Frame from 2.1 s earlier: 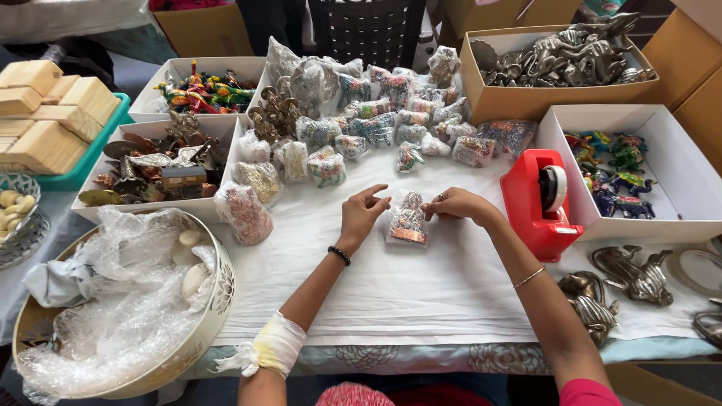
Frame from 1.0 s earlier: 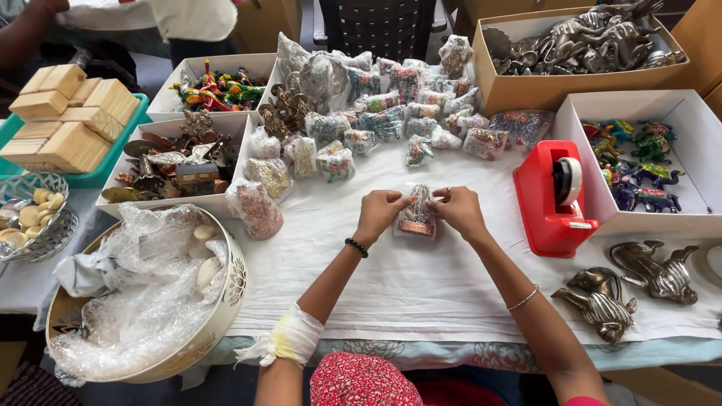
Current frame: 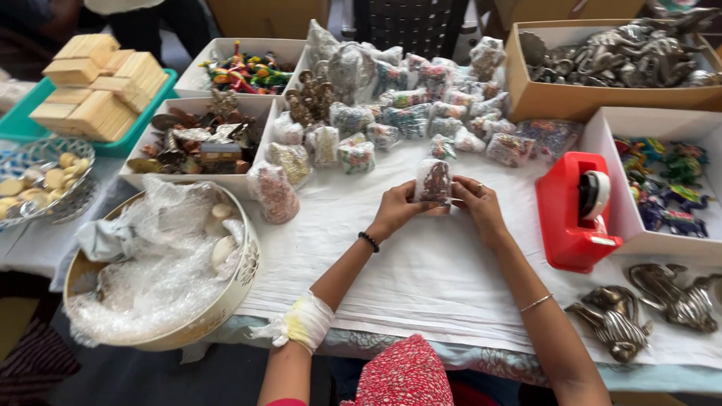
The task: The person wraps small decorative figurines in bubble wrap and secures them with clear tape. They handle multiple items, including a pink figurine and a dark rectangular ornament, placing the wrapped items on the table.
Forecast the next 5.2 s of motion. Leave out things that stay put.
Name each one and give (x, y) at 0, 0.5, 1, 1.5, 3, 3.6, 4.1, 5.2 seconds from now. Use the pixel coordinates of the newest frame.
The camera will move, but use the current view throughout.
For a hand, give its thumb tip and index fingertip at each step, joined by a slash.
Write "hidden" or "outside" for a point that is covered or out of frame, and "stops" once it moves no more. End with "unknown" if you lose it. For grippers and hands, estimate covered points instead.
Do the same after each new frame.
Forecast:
bubble-wrapped figurine with copper base: (434, 185) (319, 174) (319, 169) (323, 166) (316, 156) stops
clear bubble wrap sheet: (175, 211) (175, 211) (175, 211) (175, 211) (161, 131) (447, 183) (428, 196) (442, 180)
left hand: (435, 206)/(431, 188) (315, 184)/(314, 177) (308, 193)/(293, 156) (318, 178)/(313, 175) (139, 79)/(139, 91) (441, 231)/(445, 214) (428, 220)/(431, 207) (406, 193)/(400, 162)
right hand: (458, 186)/(451, 179) (458, 184)/(448, 180) (456, 186)/(448, 182) (449, 189)/(441, 186) (444, 189)/(438, 185) (497, 172)/(497, 168) (458, 206)/(445, 198) (482, 173)/(486, 167)

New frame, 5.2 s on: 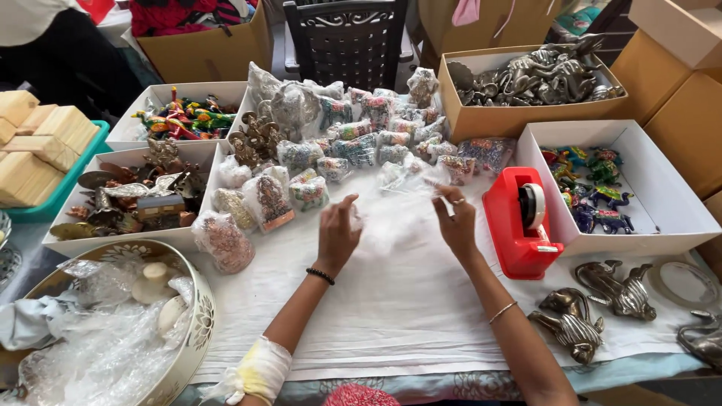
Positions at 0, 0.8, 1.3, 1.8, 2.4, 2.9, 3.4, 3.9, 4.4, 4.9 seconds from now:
clear bubble wrap sheet: (397, 209) (407, 209) (405, 207) (394, 217) (392, 209) (387, 208) (387, 207) (400, 215) (405, 222) (412, 224)
left hand: (365, 224)/(355, 196) (368, 242)/(374, 232) (363, 244)/(370, 229) (377, 255)/(366, 230) (373, 250)/(374, 219) (373, 251)/(375, 245) (377, 247)/(368, 244) (387, 268)/(389, 265) (391, 276)/(394, 274) (376, 239)/(375, 228)
right hand: (434, 199)/(437, 193) (448, 198)/(448, 182) (407, 251)/(408, 240) (399, 235)/(393, 222) (415, 256)/(414, 243) (412, 248)/(407, 237) (418, 215)/(415, 217) (435, 202)/(429, 225) (454, 221)/(451, 191) (390, 252)/(395, 221)

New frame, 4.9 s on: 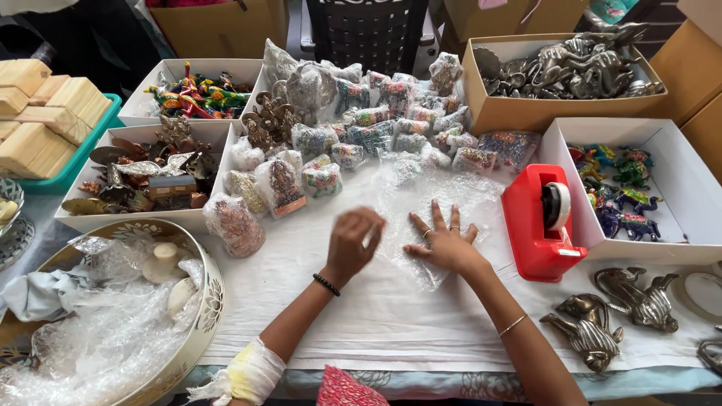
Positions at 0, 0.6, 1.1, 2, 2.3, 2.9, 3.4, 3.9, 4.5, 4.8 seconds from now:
clear bubble wrap sheet: (429, 220) (412, 212) (410, 208) (404, 216) (396, 213) (403, 221) (417, 226) (415, 241) (386, 233) (387, 236)
left hand: (391, 234)/(390, 222) (355, 219)/(354, 205) (346, 207)/(351, 202) (358, 219)/(355, 216) (353, 218)/(350, 217) (357, 207)/(347, 201) (394, 240)/(394, 224) (394, 239)/(393, 233) (376, 229)/(378, 205) (274, 119)/(260, 107)
right hand: (404, 247)/(411, 215) (404, 250)/(408, 217) (403, 248)/(408, 217) (393, 262)/(379, 246) (384, 268)/(376, 242) (387, 270)/(379, 242) (409, 252)/(411, 223) (411, 243)/(416, 214) (411, 261)/(401, 232) (413, 260)/(407, 231)

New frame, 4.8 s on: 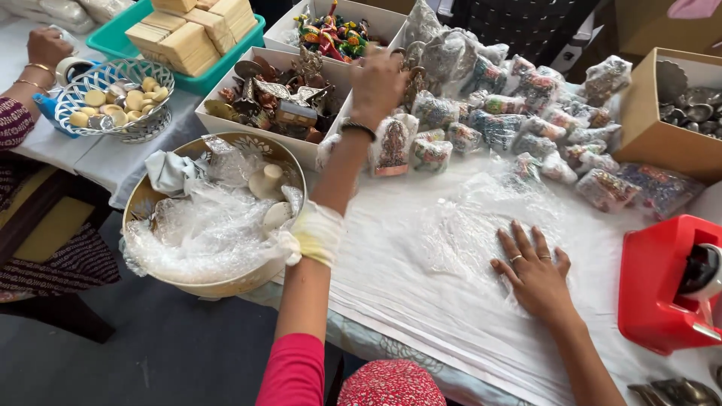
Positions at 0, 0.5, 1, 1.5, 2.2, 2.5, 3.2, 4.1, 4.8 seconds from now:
clear bubble wrap sheet: (491, 226) (491, 226) (491, 226) (491, 226) (491, 226) (491, 226) (491, 226) (500, 242) (498, 230)
dark rectangular copper ornament: hidden hidden (297, 72) (293, 50) (339, 23) (502, 144) (545, 213) stops
left hand: (408, 75)/(398, 59) (335, 92)/(315, 82) (280, 33)/(272, 49) (257, 18)/(256, 32) outside (506, 105)/(511, 107) (497, 252)/(506, 206) (509, 214)/(521, 199) (512, 273)/(492, 206)
right hand: (497, 265)/(501, 233) (496, 266)/(501, 234) (494, 266)/(500, 234) (496, 265)/(501, 234) (496, 263)/(503, 234) (572, 229)/(525, 206) (541, 237)/(547, 214) (539, 249)/(556, 216) (541, 250)/(553, 217)

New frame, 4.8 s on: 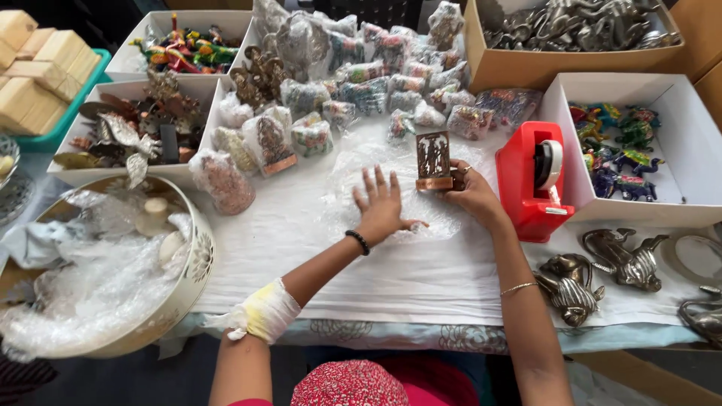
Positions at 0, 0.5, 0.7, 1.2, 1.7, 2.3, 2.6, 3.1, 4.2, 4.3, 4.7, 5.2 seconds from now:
clear bubble wrap sheet: (395, 192) (408, 206) (412, 202) (421, 192) (420, 191) (401, 195) (400, 190) (401, 183) (401, 183) (401, 183) (405, 187) (413, 183)
dark rectangular copper ornament: (433, 161) (454, 171) (463, 172) (488, 175) (481, 178) (437, 150) (384, 162) (376, 166) (385, 174) (395, 175) stops
left hand: (425, 226)/(390, 171) (437, 238)/(391, 188) (435, 238)/(392, 187) (398, 225)/(403, 171) (445, 219)/(417, 175) (391, 212)/(373, 165) (393, 214)/(370, 164) (392, 214)/(370, 165) (391, 217)/(384, 167) (390, 212)/(388, 178) (397, 249)/(401, 202) (391, 246)/(402, 206)
right hand: (440, 196)/(442, 163) (435, 188)/(436, 168) (436, 180)/(437, 169) (455, 187)/(457, 176) (457, 188)/(462, 175) (436, 171)/(447, 155) (414, 181)/(416, 169) (404, 183)/(400, 175) (404, 207)/(414, 174) (425, 214)/(430, 184) (440, 248)/(430, 220) (417, 247)/(417, 241)

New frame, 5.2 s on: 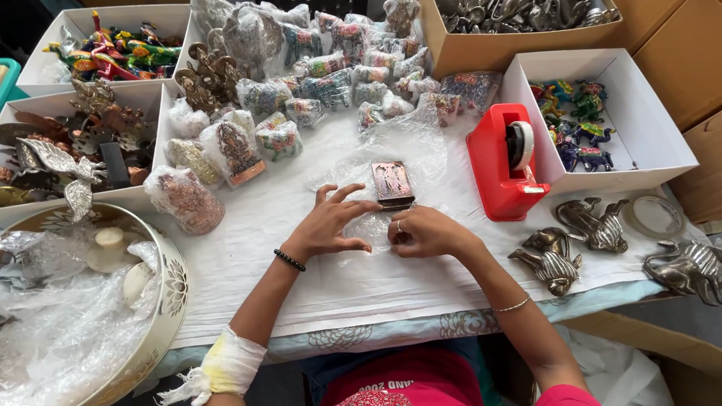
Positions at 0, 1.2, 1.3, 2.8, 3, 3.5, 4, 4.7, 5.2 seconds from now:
clear bubble wrap sheet: (389, 186) (389, 172) (389, 173) (383, 174) (382, 174) (381, 173) (390, 170) (394, 171) (391, 183)
left hand: (373, 254)/(379, 209) (347, 202)/(354, 194) (350, 204)/(354, 193) (319, 170)/(319, 183) (315, 169)/(306, 178) (385, 225)/(387, 191) (361, 188)/(356, 164) (401, 147)/(396, 130) (380, 164)/(387, 146)
right hand: (399, 251)/(399, 244) (440, 182)/(434, 175) (438, 178)/(434, 171) (437, 182)/(445, 201) (440, 187)/(454, 201) (443, 186)/(462, 165) (386, 221)/(396, 179) (401, 190)/(402, 160) (418, 166)/(405, 151)

